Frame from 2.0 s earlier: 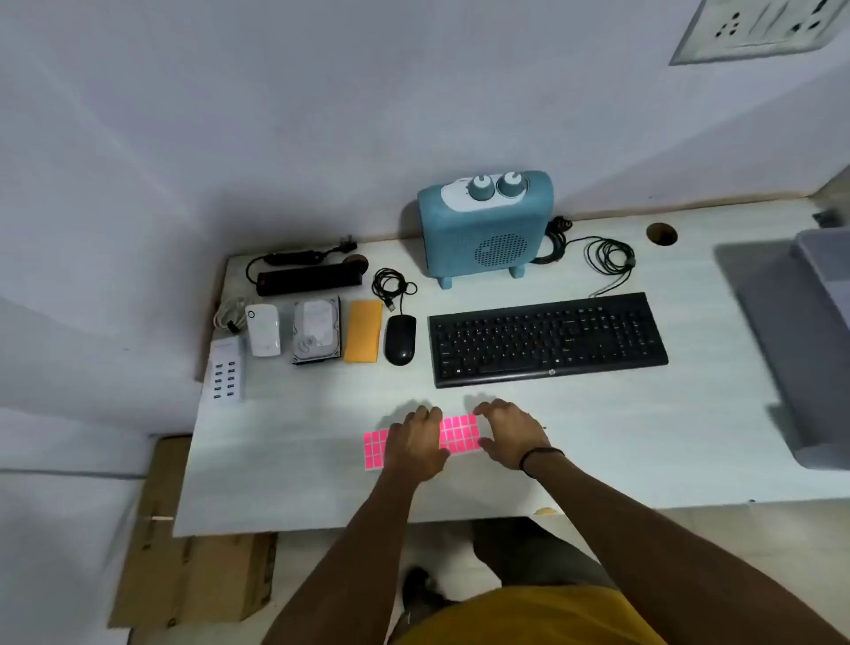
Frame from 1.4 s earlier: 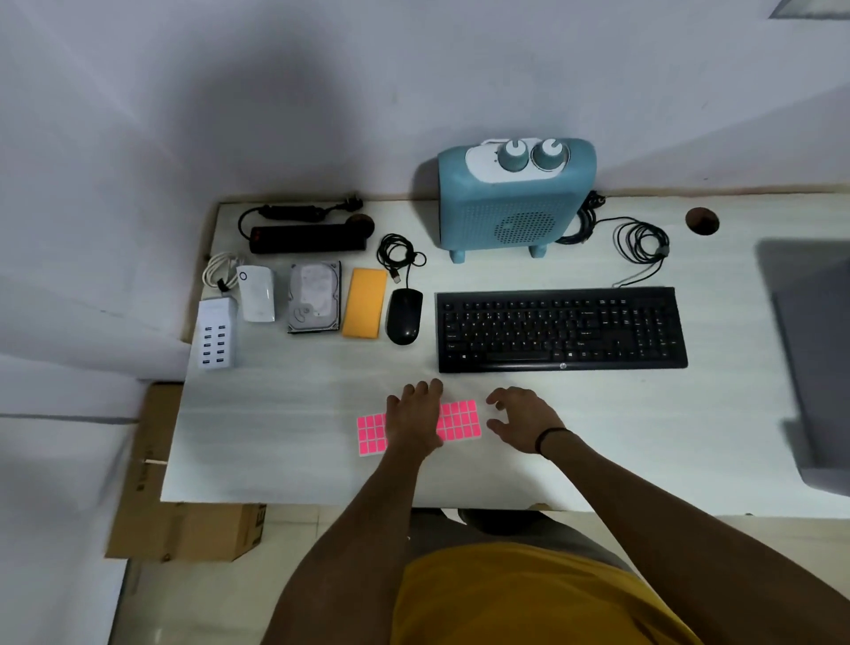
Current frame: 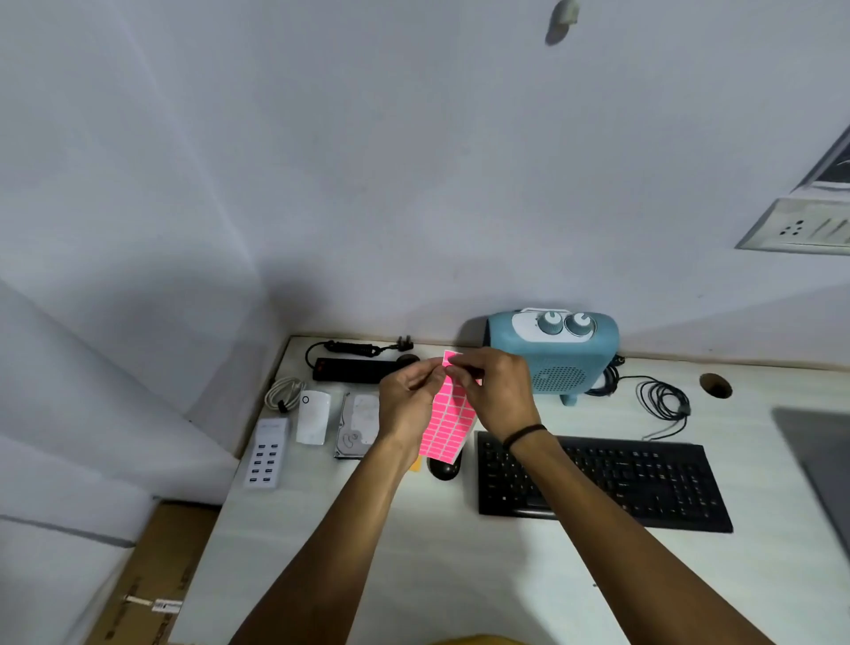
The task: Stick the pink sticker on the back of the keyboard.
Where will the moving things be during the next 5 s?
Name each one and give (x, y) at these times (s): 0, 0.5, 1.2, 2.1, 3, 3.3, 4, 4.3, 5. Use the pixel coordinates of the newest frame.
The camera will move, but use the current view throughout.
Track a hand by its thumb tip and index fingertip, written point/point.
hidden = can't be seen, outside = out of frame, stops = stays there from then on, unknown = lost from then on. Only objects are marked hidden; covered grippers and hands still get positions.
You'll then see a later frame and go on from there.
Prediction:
sheet of pink stickers: (449, 412) (435, 430) (406, 546) (398, 561) stops
black wired keyboard: (602, 481) (602, 481) (602, 481) (602, 481) (610, 494) (612, 457) (597, 505) (591, 507) (588, 508)
small pink sticker: (450, 356) (451, 377) (508, 485) (520, 435) (550, 454) (559, 412) (527, 487) (521, 492) (520, 492)
left hand: (441, 371)/(444, 361) (443, 380)/(453, 375) (445, 512)/(455, 516) (513, 439)/(516, 438) (544, 458)/(549, 457) (549, 414)/(554, 413) (526, 486)/(523, 483) (520, 496)/(517, 489) (524, 490)/(509, 490)
right hand: (452, 366)/(451, 359) (459, 373)/(459, 375) (509, 488)/(508, 491) (530, 436)/(523, 437) (582, 459)/(601, 465) (594, 454)/(585, 442) (589, 539)/(580, 523) (583, 545)/(575, 530) (536, 509)/(544, 505)

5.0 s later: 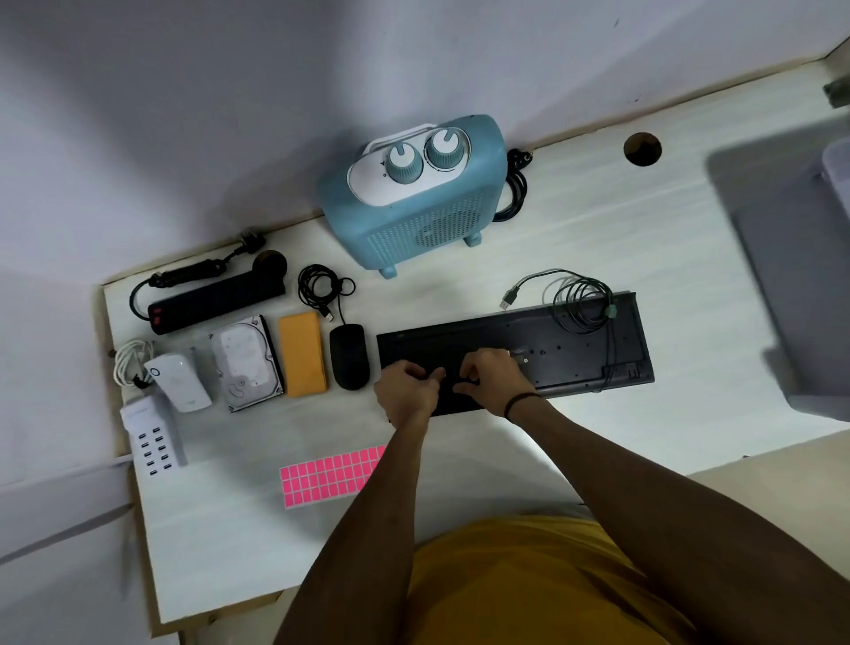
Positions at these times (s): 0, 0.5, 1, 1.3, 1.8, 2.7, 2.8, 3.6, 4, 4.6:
black wired keyboard: (514, 354) (514, 354) (514, 354) (514, 354) (515, 357) (536, 369) (529, 367) (509, 354) (506, 352) (501, 316)
left hand: (443, 368)/(428, 374) (439, 374)/(419, 382) (440, 389)/(433, 388) (451, 412)/(453, 397) (449, 426)/(446, 400) (457, 346)/(463, 352) (449, 341)/(457, 343) (462, 337)/(438, 323) (474, 414)/(458, 317) (475, 373)/(452, 291)
right hand: (458, 388)/(466, 378) (436, 374)/(461, 376) (470, 382)/(471, 381) (505, 405)/(507, 392) (550, 331)/(573, 313) (550, 273)/(569, 274) (551, 245)/(576, 249) (569, 263)/(620, 275) (599, 283)/(634, 302) (563, 270)/(604, 244)

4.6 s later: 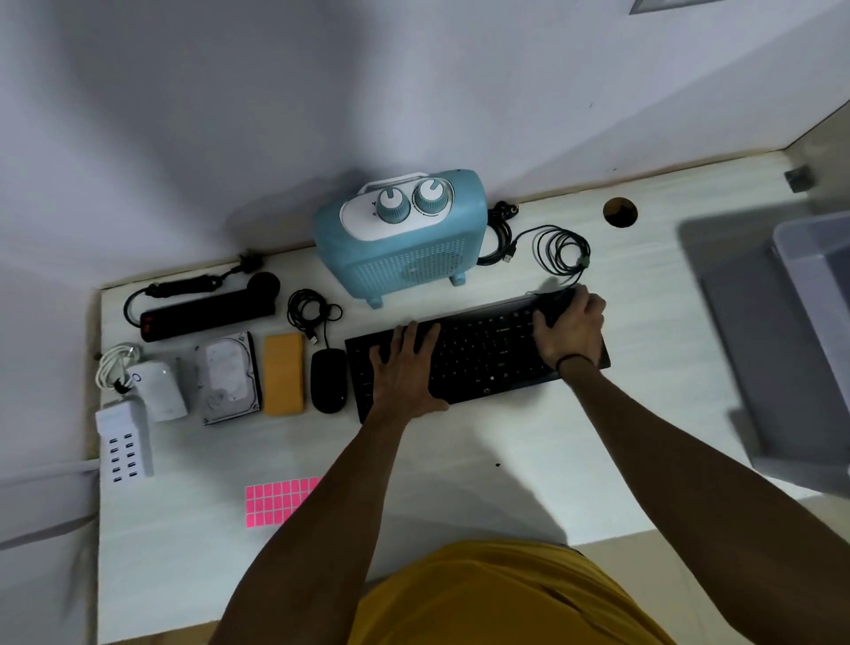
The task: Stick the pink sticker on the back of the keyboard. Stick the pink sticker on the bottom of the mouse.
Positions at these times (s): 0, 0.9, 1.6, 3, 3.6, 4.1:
sheet of pink stickers: (300, 501) (308, 499) (326, 502) (290, 477) (299, 527) (309, 525)
small pink sticker: hidden hidden hidden (283, 401) (348, 432) (352, 405)
small pink sticker: hidden hidden hidden hidden (322, 465) (344, 473)
left hand: (447, 407)/(432, 326) (334, 515)/(327, 467) (334, 476)/(334, 476) (268, 421)/(283, 413) (287, 471)/(291, 465) (338, 388)/(313, 364)
right hand: (538, 315)/(577, 295) (377, 510)/(383, 465) (363, 481)/(364, 466) (286, 404)/(287, 408) (348, 437)/(350, 434) (355, 408)/(354, 408)

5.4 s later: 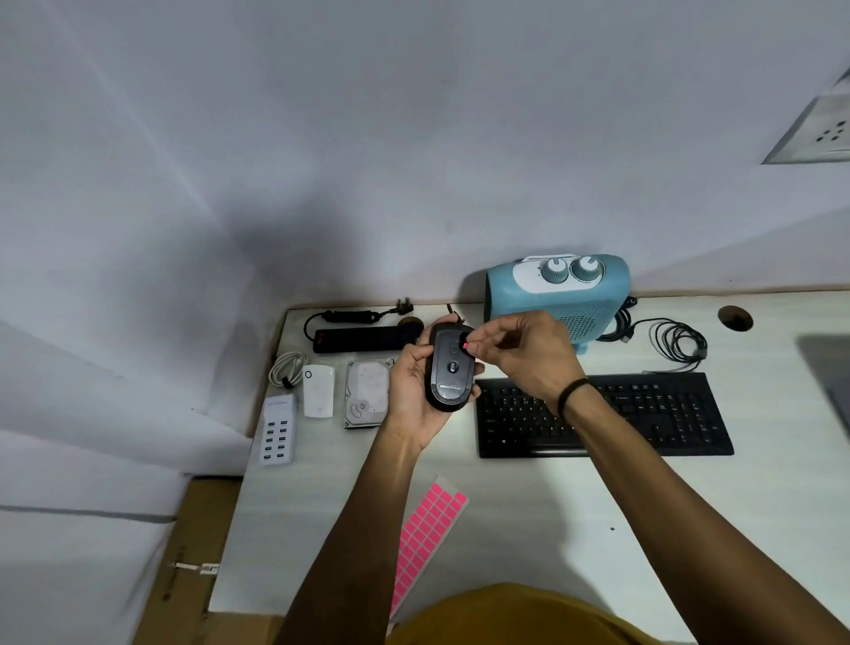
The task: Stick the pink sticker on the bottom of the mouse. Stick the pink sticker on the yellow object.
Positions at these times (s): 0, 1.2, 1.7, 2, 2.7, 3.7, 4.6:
black wired mouse: (449, 367) (443, 360) (431, 363) (414, 382) (447, 397) (449, 407) (452, 409)
small pink sticker: (466, 346) hidden (440, 341) (426, 364) hidden hidden hidden
left hand: (437, 348)/(459, 319) (456, 334)/(459, 320) (414, 333)/(448, 332) (406, 359)/(441, 363) (466, 407)/(440, 389) (452, 433)/(435, 423) (447, 527)/(420, 489)
right hand: (465, 348)/(471, 342) (458, 339)/(457, 335) (466, 326)/(465, 330) (455, 348)/(456, 364) (456, 345)/(466, 340) (452, 402)/(451, 393) (467, 512)/(471, 493)

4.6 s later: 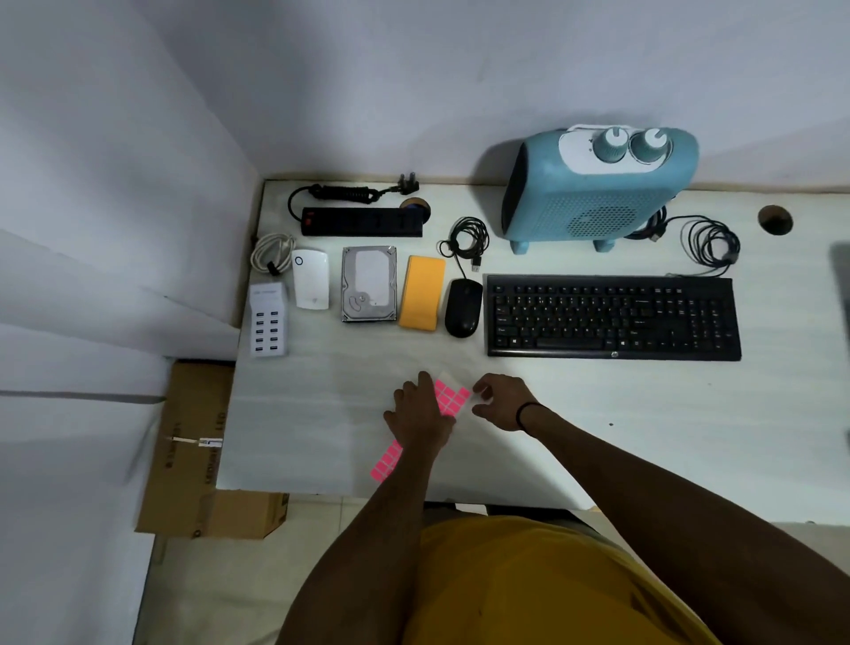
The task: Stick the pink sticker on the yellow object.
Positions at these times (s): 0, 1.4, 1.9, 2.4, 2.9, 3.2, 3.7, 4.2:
sheet of pink stickers: (417, 431) (459, 402) (460, 356) (451, 359) (431, 426) stops
yellow rectangular power bank: (421, 293) (421, 293) (421, 293) (421, 293) (421, 293) (421, 293) (427, 277) (430, 276)
small pink sticker: (465, 392) (460, 332) (459, 301) (474, 298) (484, 353) (478, 359) (477, 314) (485, 298)
left hand: (453, 421)/(425, 385) (455, 347)/(450, 345) (450, 321)/(453, 315) (446, 320)/(453, 321) (420, 376)/(426, 389) (424, 365)/(405, 360) (440, 283)/(414, 268) (446, 274)/(411, 254)
right hand: (475, 409)/(479, 391) (457, 349)/(465, 325) (459, 315)/(459, 299) (480, 301)/(477, 302) (484, 357)/(486, 355) (479, 360)/(479, 360) (479, 316)/(478, 312) (483, 298)/(491, 291)

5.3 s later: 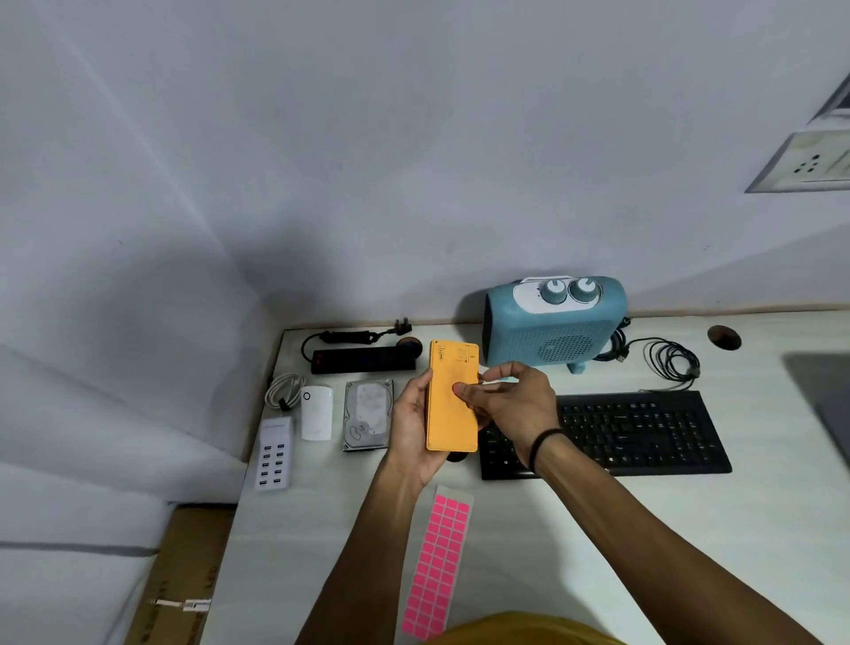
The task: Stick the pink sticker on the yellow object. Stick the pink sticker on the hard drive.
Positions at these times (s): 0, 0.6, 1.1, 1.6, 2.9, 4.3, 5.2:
sheet of pink stickers: (437, 563) (437, 563) (437, 563) (437, 563) (437, 563) (447, 500) (436, 507)
yellow rectangular power bank: (453, 396) (444, 399) (432, 411) (412, 435) (417, 417) stops
small pink sticker: (457, 388) (448, 392) (439, 404) hidden hidden hidden hidden
left hand: (433, 373)/(467, 368) (451, 386)/(460, 372) (413, 396)/(442, 390) (427, 419)/(394, 418) (446, 471)/(426, 464) (447, 466)/(442, 463) (433, 474)/(432, 459)
right hand: (455, 391)/(485, 383) (451, 385)/(464, 374) (451, 407)/(451, 394) (435, 446)/(433, 436) (470, 453)/(462, 452) (463, 451)/(459, 452) (437, 466)/(437, 455)

